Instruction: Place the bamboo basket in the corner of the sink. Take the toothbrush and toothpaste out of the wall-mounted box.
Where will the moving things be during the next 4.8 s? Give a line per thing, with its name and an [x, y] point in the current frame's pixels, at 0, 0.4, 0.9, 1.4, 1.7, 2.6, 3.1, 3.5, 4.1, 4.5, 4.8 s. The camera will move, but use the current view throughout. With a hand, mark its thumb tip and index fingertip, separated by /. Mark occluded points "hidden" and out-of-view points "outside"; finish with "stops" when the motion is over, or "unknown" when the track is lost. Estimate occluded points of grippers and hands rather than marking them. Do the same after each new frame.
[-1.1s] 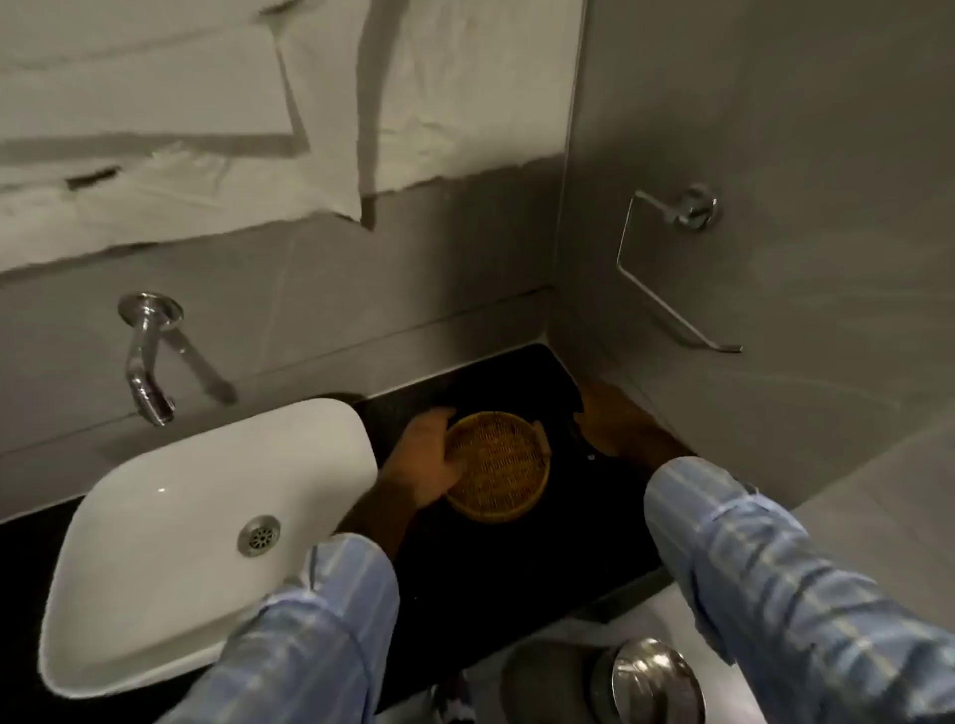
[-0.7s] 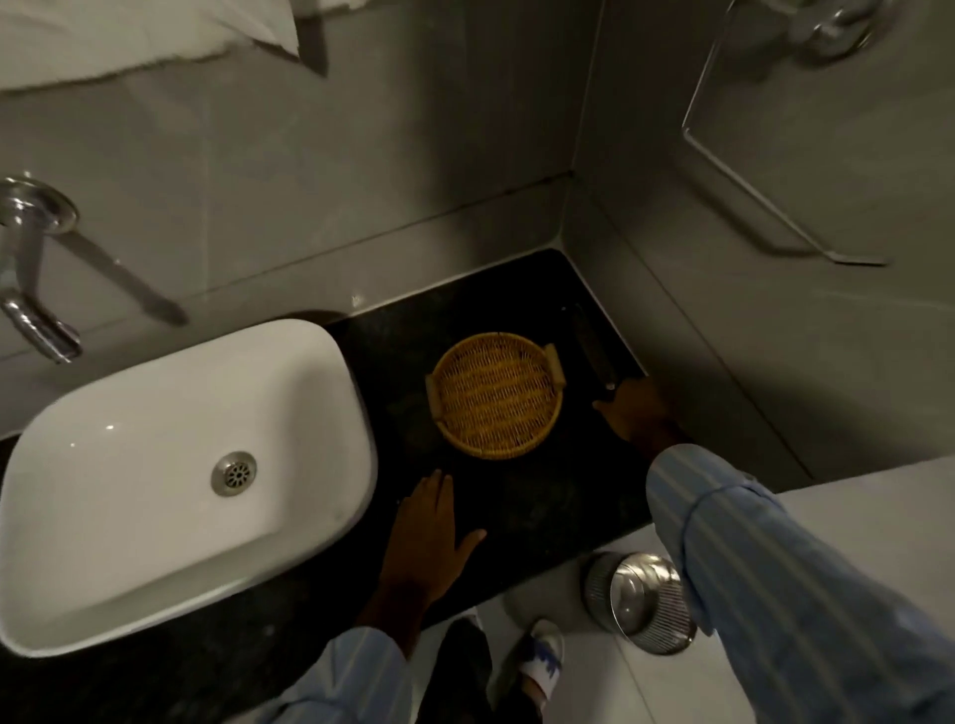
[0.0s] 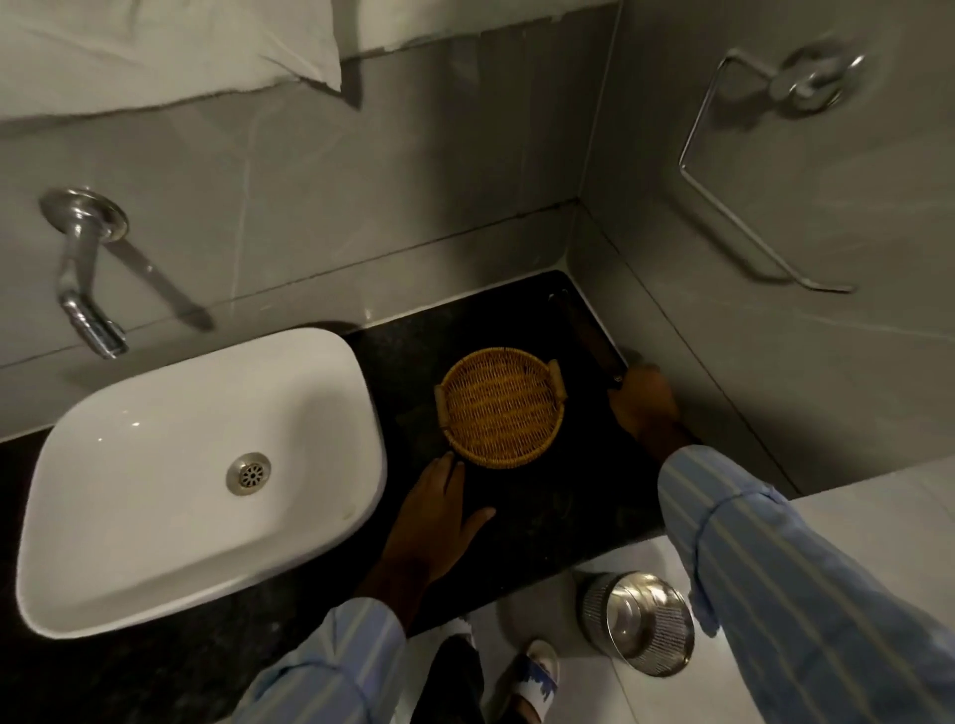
long dark brown box: [592, 339] [591, 286] [697, 156] [731, 111] [715, 86] [716, 27] outside outside outside outside outside
white toothbrush: hidden hidden hidden hidden hidden hidden hidden hidden [566, 203] [560, 214] [549, 217]
left hand: [493, 501]/[464, 452] [479, 300]/[451, 272] [502, 90]/[512, 84] [516, 26]/[527, 28] outside/[519, 1] [469, 98]/[457, 67] [510, 120]/[527, 106] [537, 126]/[567, 112] [593, 157]/[570, 158] [579, 182]/[567, 194] [559, 204]/[550, 209]
right hand: [617, 388]/[628, 383] [600, 344]/[620, 324] [654, 268]/[664, 234] [706, 215]/[705, 181] [696, 214]/[697, 180] [647, 66]/[630, 76] outside/[647, 3] outside [644, 10]/[660, 6] outside outside

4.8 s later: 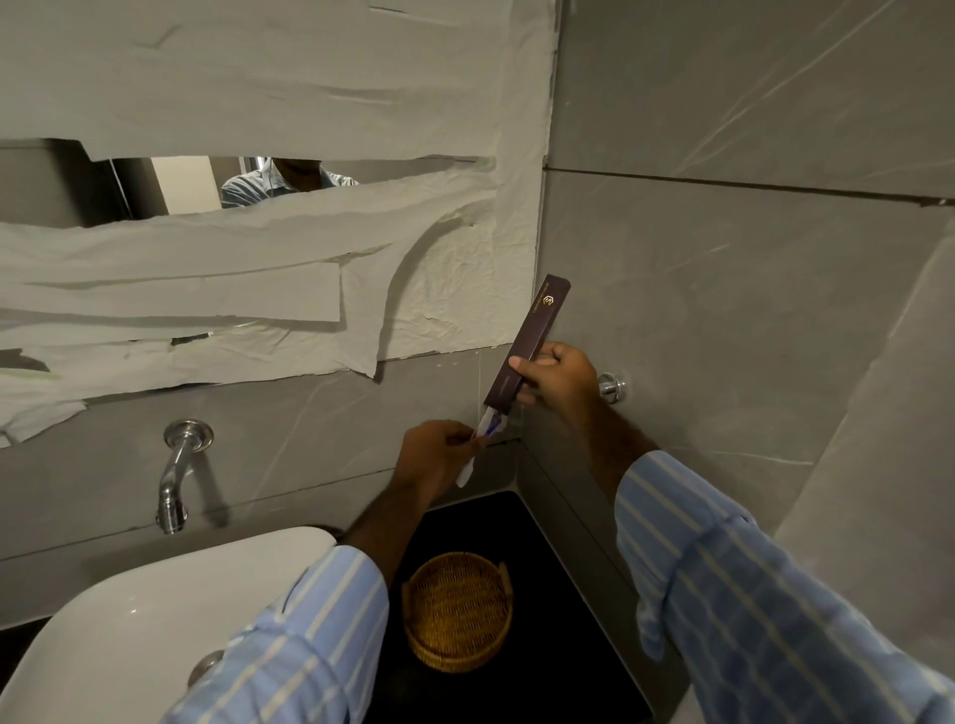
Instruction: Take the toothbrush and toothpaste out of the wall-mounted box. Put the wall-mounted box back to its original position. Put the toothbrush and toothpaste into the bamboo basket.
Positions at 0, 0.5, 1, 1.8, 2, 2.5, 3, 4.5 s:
long dark brown box: [527, 345] [568, 332] [567, 478] outside outside outside outside hidden
white toothbrush: [477, 446] [442, 449] [504, 481] outside outside outside outside [440, 561]
small toothpaste tube: [491, 428] [449, 458] [514, 489] outside outside outside outside [465, 553]
left hand: [481, 440]/[478, 443] [442, 472]/[445, 477] [514, 510]/[513, 510] outside outside outside outside [438, 549]/[427, 542]
right hand: [517, 362]/[528, 355] [555, 347]/[563, 346] [568, 491]/[564, 491] outside outside outside outside [467, 558]/[464, 560]

